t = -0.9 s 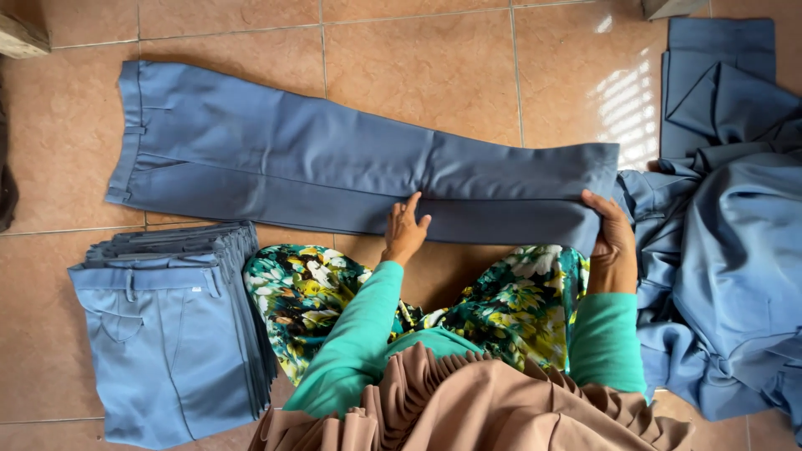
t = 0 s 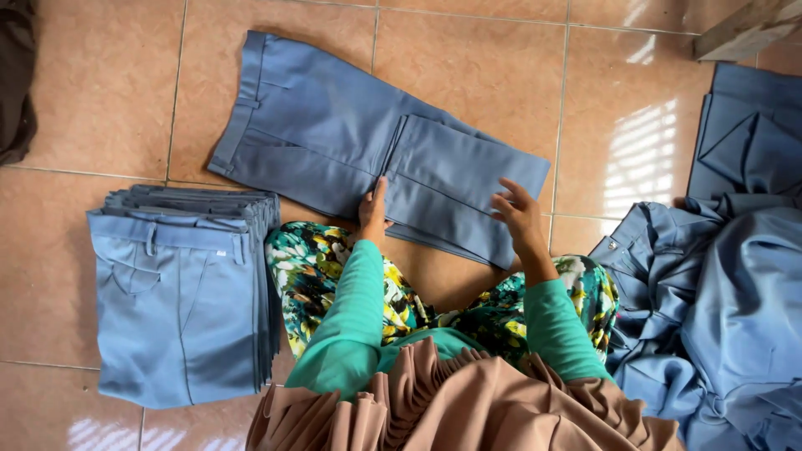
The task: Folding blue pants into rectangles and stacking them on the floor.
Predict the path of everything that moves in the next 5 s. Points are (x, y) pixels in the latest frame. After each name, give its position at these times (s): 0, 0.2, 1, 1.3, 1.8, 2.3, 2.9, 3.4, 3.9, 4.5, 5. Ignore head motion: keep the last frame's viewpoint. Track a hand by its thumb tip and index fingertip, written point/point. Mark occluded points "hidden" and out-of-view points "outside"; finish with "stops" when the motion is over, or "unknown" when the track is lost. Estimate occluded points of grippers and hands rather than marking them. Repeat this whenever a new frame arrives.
blue pants: (376, 153) (375, 155) (480, 182) (501, 182) (467, 180) (469, 175) (428, 204) (457, 172) (468, 179) (441, 207) (314, 179)
left hand: (385, 175)/(377, 189) (389, 192)/(377, 184) (478, 247)/(482, 220) (457, 201)/(461, 199) (404, 195)/(400, 190) (404, 211)/(379, 194) (401, 243)/(393, 234) (518, 198)/(515, 167) (447, 233)/(431, 240) (418, 239)/(405, 230) (247, 218)/(240, 200)
right hand: (493, 195)/(502, 179) (518, 226)/(536, 213) (622, 232)/(630, 211) (569, 190)/(588, 161) (485, 241)/(496, 215) (474, 264)/(490, 227) (483, 273)/(470, 232) (473, 247)/(462, 243) (471, 251)/(469, 245) (521, 209)/(521, 217) (402, 86)/(409, 74)

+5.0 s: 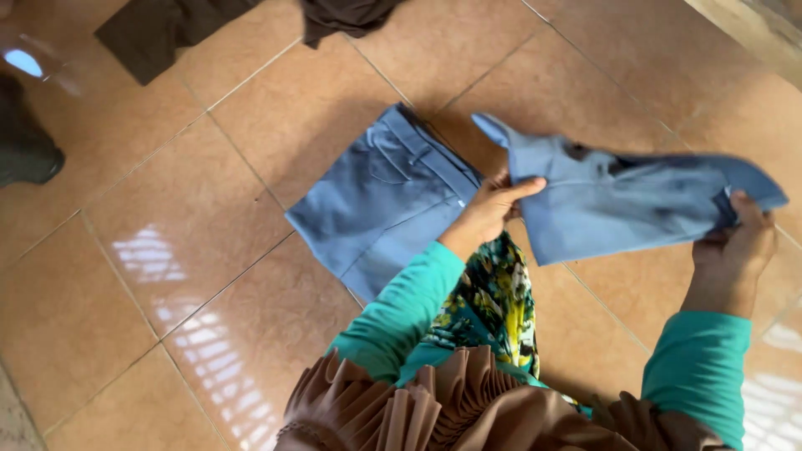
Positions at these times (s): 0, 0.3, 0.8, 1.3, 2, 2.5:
blue pants: (627, 200) (424, 147) (387, 202) (389, 194) stops
left hand: (544, 185)/(538, 170) (371, 216)/(354, 189) (342, 267)/(323, 251) (362, 224)/(344, 201) (469, 190)/(472, 166) (550, 208)/(553, 187)
right hand: (733, 193)/(747, 190) (559, 138)/(563, 133) (478, 201)/(491, 192) (517, 187)/(526, 170) (475, 195)/(477, 167) (558, 216)/(573, 193)

